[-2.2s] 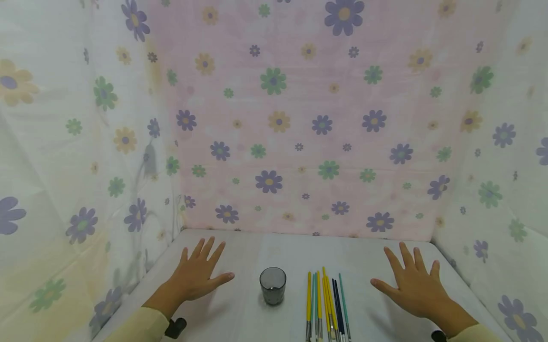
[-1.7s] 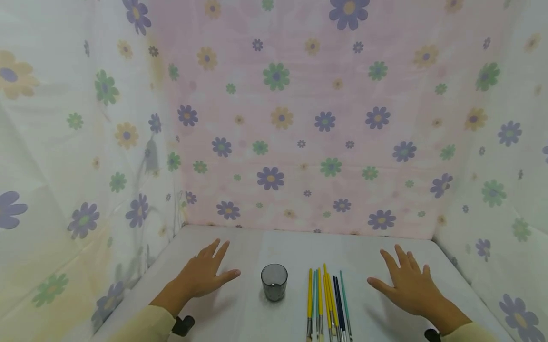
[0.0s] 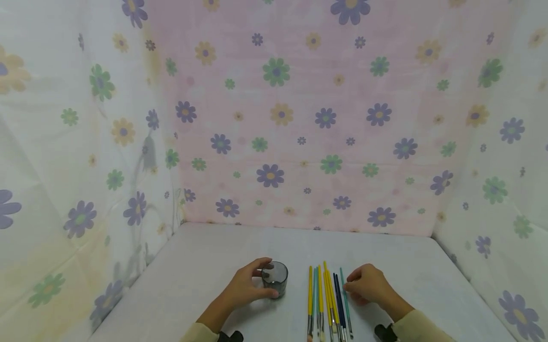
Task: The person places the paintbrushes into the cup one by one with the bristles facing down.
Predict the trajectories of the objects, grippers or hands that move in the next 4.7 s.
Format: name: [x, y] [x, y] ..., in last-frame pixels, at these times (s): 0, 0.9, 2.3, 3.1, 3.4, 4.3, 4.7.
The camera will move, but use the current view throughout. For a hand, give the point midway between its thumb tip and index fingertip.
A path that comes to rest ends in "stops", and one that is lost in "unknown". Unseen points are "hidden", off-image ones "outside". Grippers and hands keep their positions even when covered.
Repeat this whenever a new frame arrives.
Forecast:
thin teal paintbrush: [347, 302] [351, 303] [344, 274] [329, 250] [319, 247] [296, 262] [291, 267]
right hand: [341, 286] [343, 288] [338, 257] [329, 241] [319, 240] [295, 256] [289, 260]

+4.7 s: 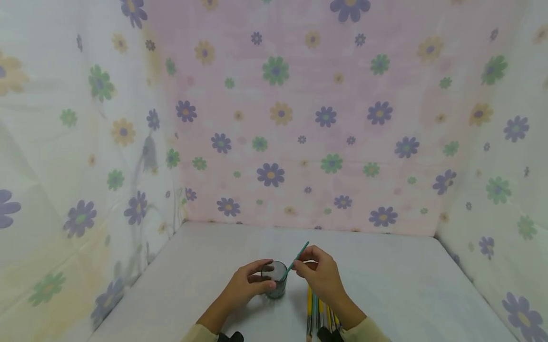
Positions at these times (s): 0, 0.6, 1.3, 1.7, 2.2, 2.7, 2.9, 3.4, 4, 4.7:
right hand: [289, 260] [285, 261] [286, 262] [288, 262] [297, 259] [309, 260] [315, 262] [329, 269] [338, 278] [336, 287]

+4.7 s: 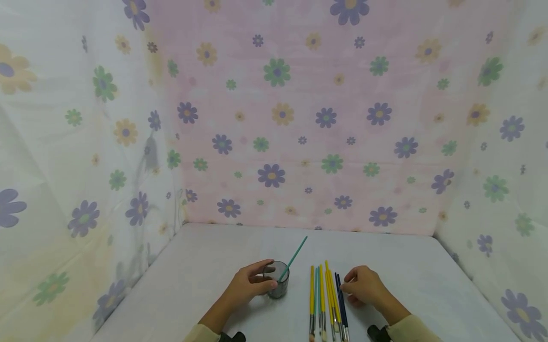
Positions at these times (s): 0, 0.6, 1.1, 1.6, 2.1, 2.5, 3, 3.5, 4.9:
thick navy paintbrush: [343, 308] [343, 308] [343, 309] [343, 307] [343, 302] [342, 296] [336, 282] [330, 261] [311, 249]
right hand: [338, 286] [334, 288] [334, 289] [334, 288] [334, 280] [334, 271] [330, 254] [330, 241] [319, 236]

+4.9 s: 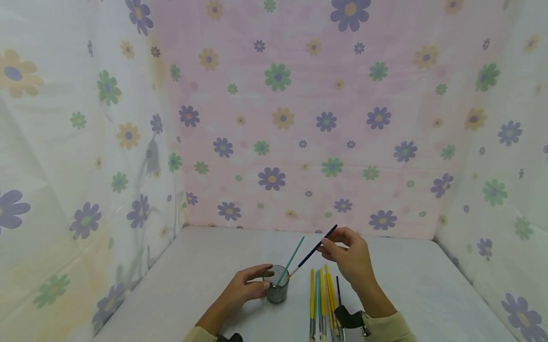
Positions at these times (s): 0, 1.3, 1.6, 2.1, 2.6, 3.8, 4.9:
thick navy paintbrush: [312, 252] [292, 270] [292, 270] [293, 269] [290, 265] stops
right hand: [319, 239] [295, 257] [294, 258] [295, 258] [299, 257] [326, 262] [344, 283]

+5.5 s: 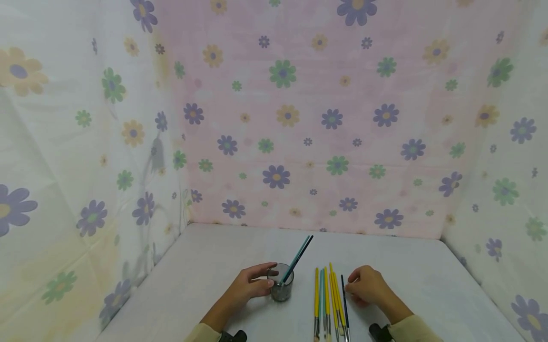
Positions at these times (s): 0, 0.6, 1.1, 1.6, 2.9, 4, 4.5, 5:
thin navy paintbrush: [346, 307] [346, 308] [346, 307] [346, 308] [343, 292] [331, 260] [326, 252] [319, 248]
right hand: [342, 287] [336, 288] [335, 289] [336, 291] [335, 268] [329, 243] [329, 236] [322, 235]

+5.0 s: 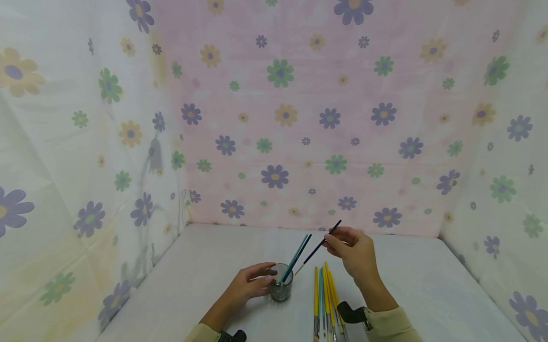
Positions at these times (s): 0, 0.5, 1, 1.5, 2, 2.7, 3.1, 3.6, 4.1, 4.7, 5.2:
thin navy paintbrush: [318, 247] [305, 255] [296, 263] stops
left hand: [267, 269] [268, 269] [274, 269] [276, 266] [279, 270] stops
right hand: [321, 234] [308, 242] [299, 251] [296, 254] [297, 254] [313, 250] [326, 253] [338, 268] [335, 281] [329, 289] [328, 291]

